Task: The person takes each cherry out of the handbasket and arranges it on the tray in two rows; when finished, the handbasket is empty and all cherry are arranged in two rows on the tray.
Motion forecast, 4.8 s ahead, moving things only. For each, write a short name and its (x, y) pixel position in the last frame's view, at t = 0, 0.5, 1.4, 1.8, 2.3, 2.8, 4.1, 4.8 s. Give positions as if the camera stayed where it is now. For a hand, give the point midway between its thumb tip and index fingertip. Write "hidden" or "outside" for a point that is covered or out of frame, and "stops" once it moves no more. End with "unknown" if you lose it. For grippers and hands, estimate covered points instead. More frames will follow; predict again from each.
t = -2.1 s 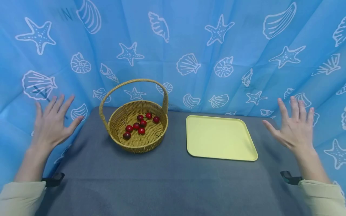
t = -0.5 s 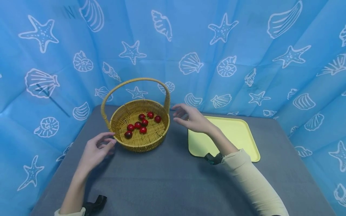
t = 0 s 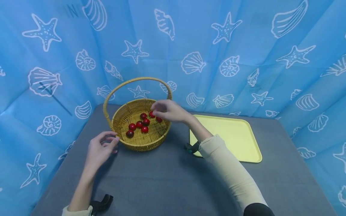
dark red cherry: (143, 116) (143, 116) (143, 116) (143, 117) (143, 118) (141, 112) (171, 104) (198, 112)
right hand: (155, 113) (147, 109) (146, 114) (147, 116) (146, 117) (144, 113) (174, 105) (200, 114)

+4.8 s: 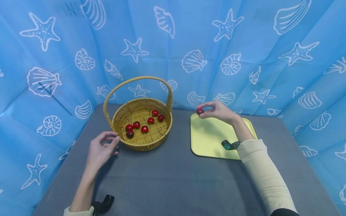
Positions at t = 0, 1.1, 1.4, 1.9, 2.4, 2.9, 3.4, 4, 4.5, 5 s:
dark red cherry: (200, 111) (199, 119) stops
right hand: (202, 113) (201, 121) (203, 119) (196, 114) (177, 113) (154, 113) (139, 113) (137, 117) (138, 124) (140, 125)

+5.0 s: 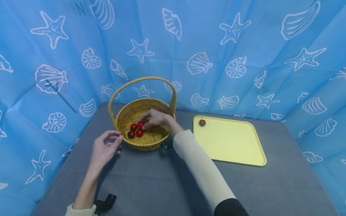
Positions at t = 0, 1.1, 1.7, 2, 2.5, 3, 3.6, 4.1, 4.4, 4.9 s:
red cherry: (141, 125) (149, 111) (169, 105) (186, 104) (207, 108) (217, 117) (217, 123) stops
right hand: (144, 125) (150, 112) (171, 108) (187, 107) (209, 111) (218, 119) (219, 124) (221, 123) (221, 123) (212, 116)

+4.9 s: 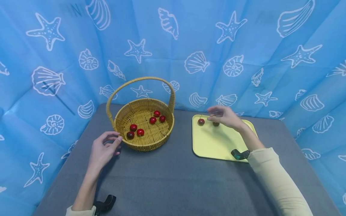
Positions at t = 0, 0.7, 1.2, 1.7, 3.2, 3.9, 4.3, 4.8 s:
red cherry: (152, 121) (152, 121) (152, 121) (152, 121) (149, 121) (148, 119) (146, 114) (152, 111)
right hand: (211, 115) (182, 115) (159, 113) (147, 108) (150, 120) (150, 120) (147, 115) (154, 112)

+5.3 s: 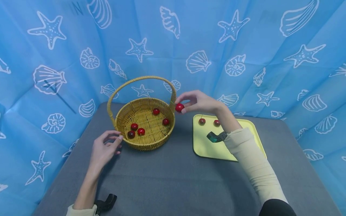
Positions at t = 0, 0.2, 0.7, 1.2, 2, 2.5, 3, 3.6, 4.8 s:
red cherry: (180, 107) (195, 106) (222, 113) (229, 122) stops
right hand: (182, 109) (198, 109) (225, 114) (232, 123) (235, 123) (224, 115) (196, 113) (161, 111) (150, 111)

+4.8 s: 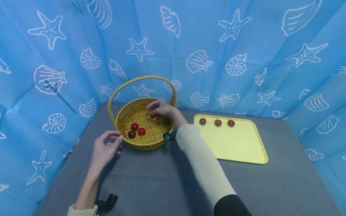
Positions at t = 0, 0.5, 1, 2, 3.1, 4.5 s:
red cherry: (153, 115) (150, 119) (148, 119) (161, 110) (234, 111) (243, 125)
right hand: (151, 111) (153, 118) (151, 119) (163, 111) (237, 112) (248, 123)

